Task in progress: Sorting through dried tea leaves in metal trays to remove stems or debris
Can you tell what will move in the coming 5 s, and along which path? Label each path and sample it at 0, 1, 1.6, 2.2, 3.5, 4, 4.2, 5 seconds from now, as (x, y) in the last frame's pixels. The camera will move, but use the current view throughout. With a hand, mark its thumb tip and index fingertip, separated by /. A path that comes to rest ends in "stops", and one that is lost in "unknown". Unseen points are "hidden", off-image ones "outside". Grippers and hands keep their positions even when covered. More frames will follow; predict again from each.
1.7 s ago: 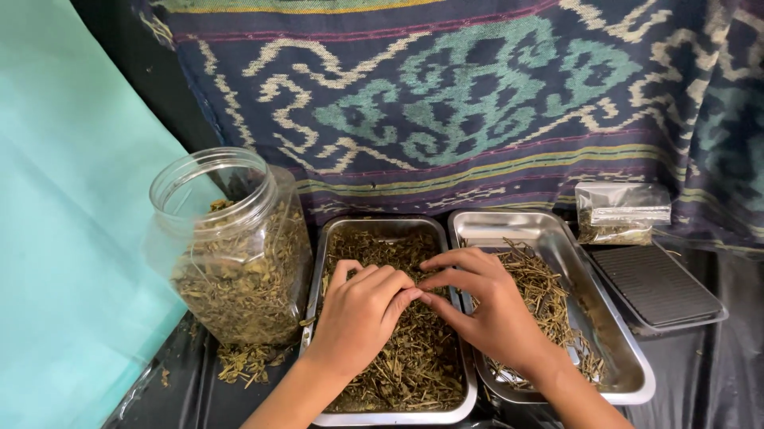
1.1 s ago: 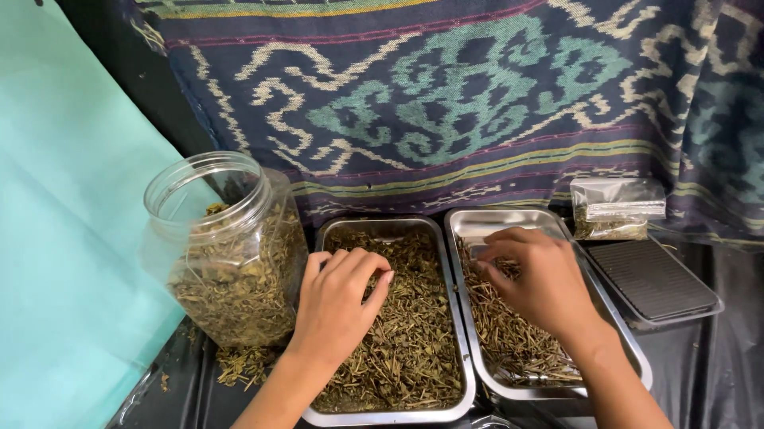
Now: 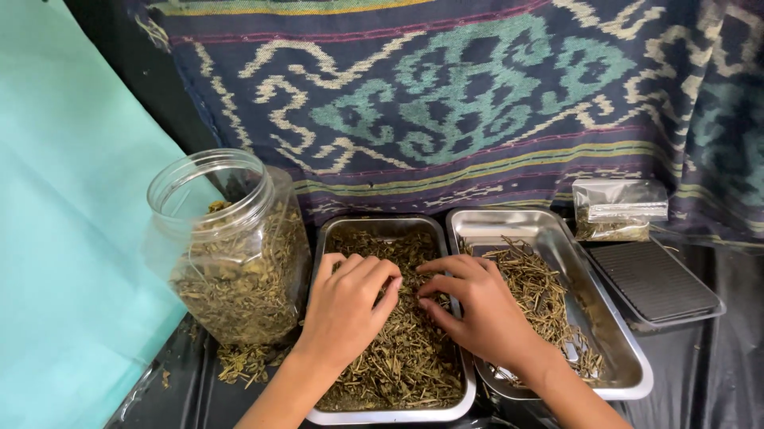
left hand: (399, 282)/(397, 278) (413, 291)/(415, 286) (392, 275)/(392, 271) (409, 292)/(413, 283) (397, 285)/(401, 276) (399, 288)/(398, 279) (401, 287)/(399, 283) (418, 302)/(416, 296)
right hand: (423, 303)/(420, 298) (424, 304)/(418, 277) (475, 276)/(484, 281) (432, 312)/(432, 311) (467, 278)/(468, 271) (439, 331)/(435, 320) (438, 326)/(438, 321) (425, 303)/(428, 302)

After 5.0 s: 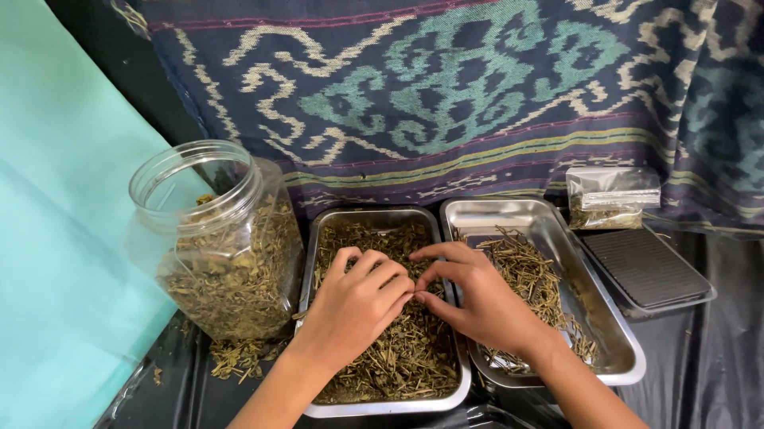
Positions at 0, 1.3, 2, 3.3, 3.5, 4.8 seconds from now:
left hand: (409, 294)/(408, 288) (393, 277)/(392, 270) (411, 292)/(414, 276) (404, 283)/(401, 275) (405, 285)/(403, 275) (390, 268)/(387, 270)
right hand: (417, 295)/(420, 294) (415, 297)/(413, 292) (413, 288)/(410, 283) (418, 292)/(414, 274) (417, 288)/(412, 277) (428, 298)/(431, 293)

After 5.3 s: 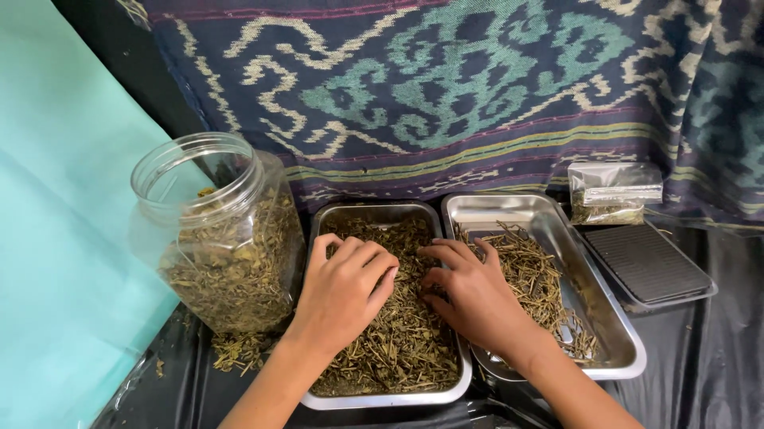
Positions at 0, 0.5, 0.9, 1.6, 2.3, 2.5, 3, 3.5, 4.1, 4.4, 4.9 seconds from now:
thin dried tea stem: hidden hidden hidden hidden hidden hidden hidden hidden (414, 276) (418, 275) (450, 248)
left hand: (395, 267)/(394, 268) (405, 287)/(408, 274) (405, 280)/(396, 262) (407, 276)/(408, 272) (387, 260)/(392, 249) (387, 262)/(392, 251) (391, 264)/(397, 259) (394, 267)/(398, 260) (402, 277)/(407, 268) (402, 276)/(408, 269) (399, 269)/(400, 250)
right hand: (427, 301)/(427, 287) (413, 292)/(411, 284) (417, 283)/(413, 271) (416, 283)/(408, 274) (460, 249)/(463, 242) (466, 259)/(487, 261) (455, 264)/(453, 259) (433, 286)/(432, 280) (421, 286)/(423, 278) (425, 272)/(421, 264) (464, 245)/(459, 236)

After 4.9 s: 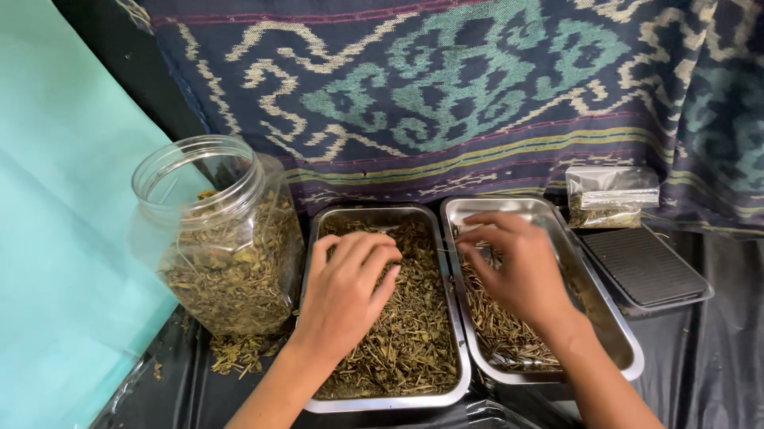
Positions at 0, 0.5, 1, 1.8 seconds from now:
left hand: (398, 271)/(400, 252) (387, 263)/(386, 263) (387, 270)/(387, 270) (365, 254)/(376, 244)
right hand: (463, 247)/(458, 239) (467, 255)/(463, 243) (453, 275)/(456, 271) (407, 317)/(383, 287)

